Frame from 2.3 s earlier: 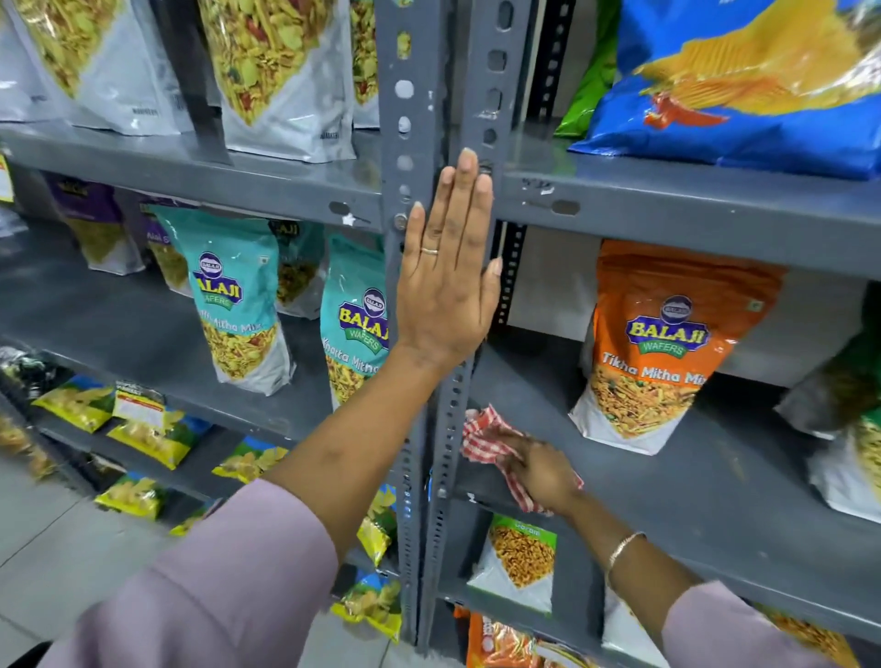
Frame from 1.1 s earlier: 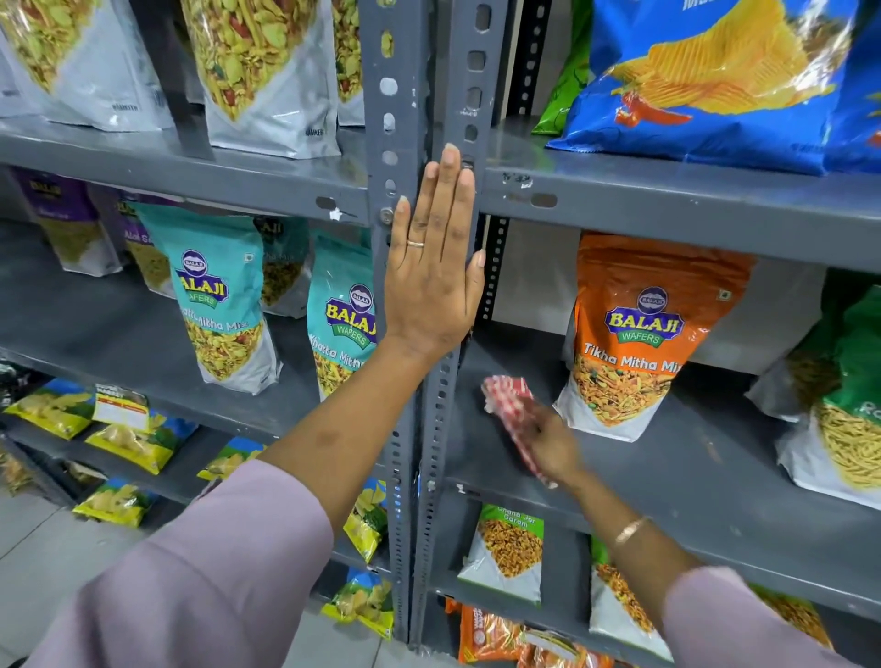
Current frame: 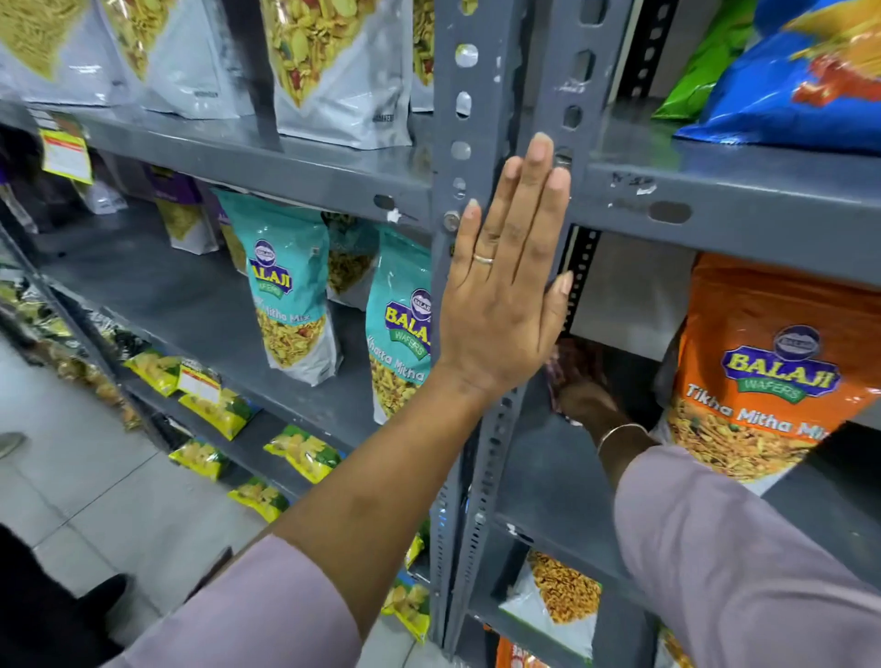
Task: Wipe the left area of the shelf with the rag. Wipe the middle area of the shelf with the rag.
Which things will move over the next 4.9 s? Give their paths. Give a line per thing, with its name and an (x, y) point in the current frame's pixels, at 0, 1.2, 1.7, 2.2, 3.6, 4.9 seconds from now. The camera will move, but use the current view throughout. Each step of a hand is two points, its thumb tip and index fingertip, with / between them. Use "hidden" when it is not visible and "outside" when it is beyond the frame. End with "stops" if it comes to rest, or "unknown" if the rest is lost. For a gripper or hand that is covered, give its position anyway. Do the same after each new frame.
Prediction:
red and white checkered rag: (575, 375) (580, 510) (690, 563) (826, 620) outside (825, 477)
left hand: (558, 249)/(539, 168) (552, 256)/(529, 166) (689, 520)/(679, 434) (705, 587)/(643, 543) (753, 592)/(687, 554) (735, 599)/(690, 549)
right hand: (556, 384)/(566, 347) (575, 532)/(571, 478) (673, 585)/(674, 524) (791, 637)/(811, 596) outside (813, 466)/(819, 441)

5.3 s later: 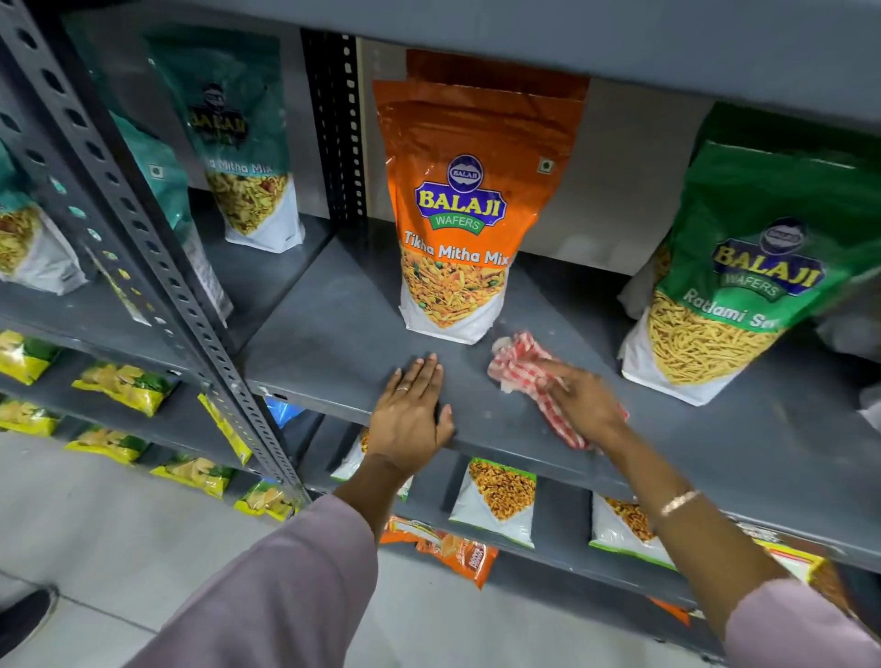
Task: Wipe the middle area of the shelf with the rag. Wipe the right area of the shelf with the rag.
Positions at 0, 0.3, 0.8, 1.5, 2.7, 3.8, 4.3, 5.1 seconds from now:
red and white checkered rag: (540, 383) (559, 444) (518, 387) (558, 317) (574, 475) (664, 458) (803, 513) (835, 427)
left hand: (442, 408)/(431, 380) (440, 408)/(431, 381) (441, 409)/(431, 382) (442, 408)/(435, 380) (440, 406)/(430, 381) (439, 406)/(425, 389) (657, 455)/(600, 426) (754, 490)/(679, 418)
right hand: (544, 378)/(530, 360) (558, 438)/(539, 423) (502, 394)/(495, 363) (546, 303)/(559, 279) (588, 456)/(564, 436) (651, 460)/(640, 418) (784, 531)/(763, 490) (851, 420)/(828, 409)

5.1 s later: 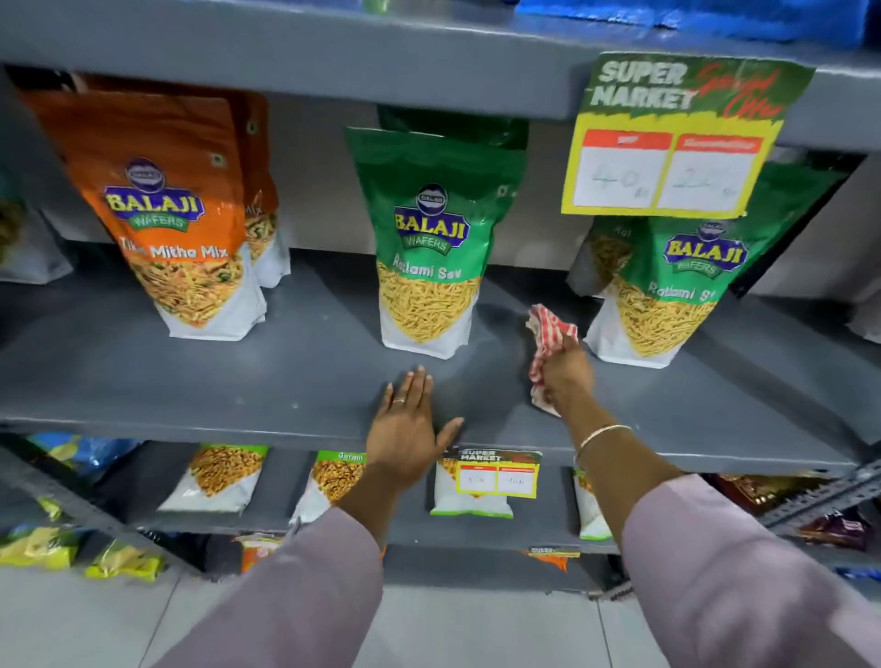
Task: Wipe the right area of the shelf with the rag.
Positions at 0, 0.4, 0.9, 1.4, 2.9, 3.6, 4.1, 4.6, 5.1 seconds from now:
red and white checkered rag: (551, 354) (539, 315) (522, 305) (529, 436) (522, 293) (615, 422) (515, 463) (509, 380) (660, 415)
left hand: (459, 416)/(425, 371) (458, 412)/(425, 369) (458, 413)/(426, 371) (450, 415)/(427, 368) (444, 419)/(422, 391) (468, 416)/(447, 386) (441, 416)/(422, 381) (447, 413)/(423, 380) (457, 409)/(418, 388)
right hand: (554, 345)/(549, 341) (540, 307)/(534, 318) (513, 301)/(514, 295) (533, 436)/(513, 428) (507, 290)/(511, 279) (619, 436)/(608, 406) (544, 469)/(510, 452) (511, 395)/(496, 355) (646, 419)/(633, 387)

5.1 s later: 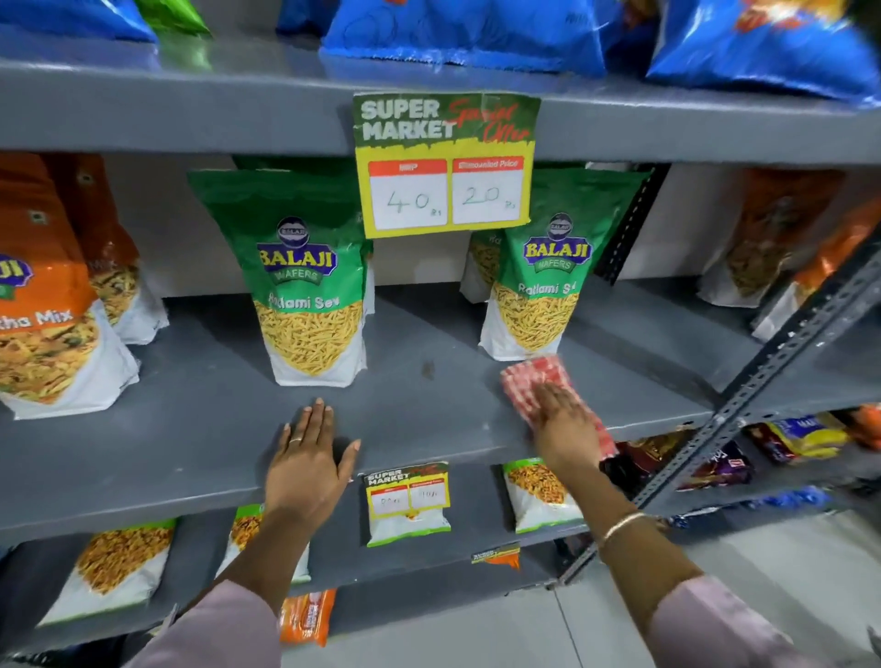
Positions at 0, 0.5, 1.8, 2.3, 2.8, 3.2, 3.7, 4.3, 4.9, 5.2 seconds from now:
red and white checkered rag: (551, 402) (623, 389) (590, 306) (570, 292) (590, 305) (628, 291) (576, 316) (665, 437) (630, 323) (619, 312)
left hand: (357, 436)/(321, 422) (535, 407)/(487, 408) (573, 419)/(532, 398) (579, 404)/(533, 397) (575, 404)/(531, 401) (586, 407)/(537, 384) (574, 417)/(533, 405) (594, 415)/(544, 375) (591, 412)/(542, 377) (586, 414)/(540, 381)
right hand: (538, 409)/(526, 380) (617, 402)/(611, 373) (575, 310)/(572, 294) (551, 300)/(545, 281) (601, 311)/(588, 300) (616, 282)/(613, 283) (570, 318)/(563, 303) (681, 432)/(660, 418) (620, 332)/(623, 318) (603, 313)/(608, 297)

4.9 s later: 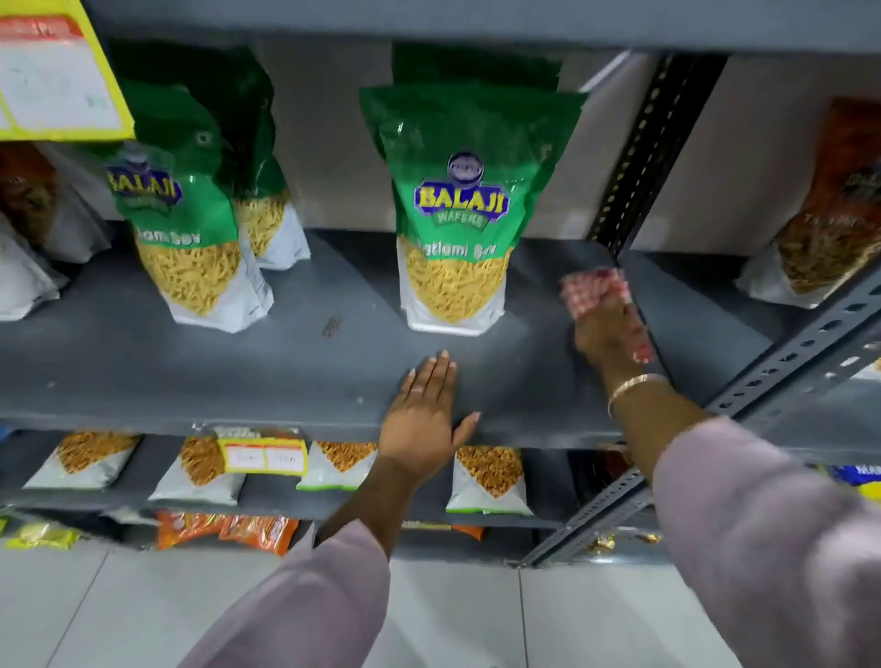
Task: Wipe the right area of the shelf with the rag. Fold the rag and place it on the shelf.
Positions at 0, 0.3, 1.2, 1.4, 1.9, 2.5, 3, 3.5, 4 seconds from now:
red and white checkered rag: (603, 306) (599, 291) (544, 349) (536, 414) (533, 372) (529, 385) (224, 428) outside outside
left hand: (478, 408)/(450, 356) (475, 408)/(449, 360) (469, 413)/(440, 386) (477, 399)/(442, 374) (481, 382)/(449, 360) (521, 363)/(516, 359) (225, 368)/(243, 369) unknown
right hand: (584, 316)/(599, 299) (575, 289)/(592, 270) (541, 373)/(535, 344) (570, 442)/(539, 415) (570, 355)/(555, 349) (538, 374)/(544, 364) (229, 403)/(210, 387) outside outside

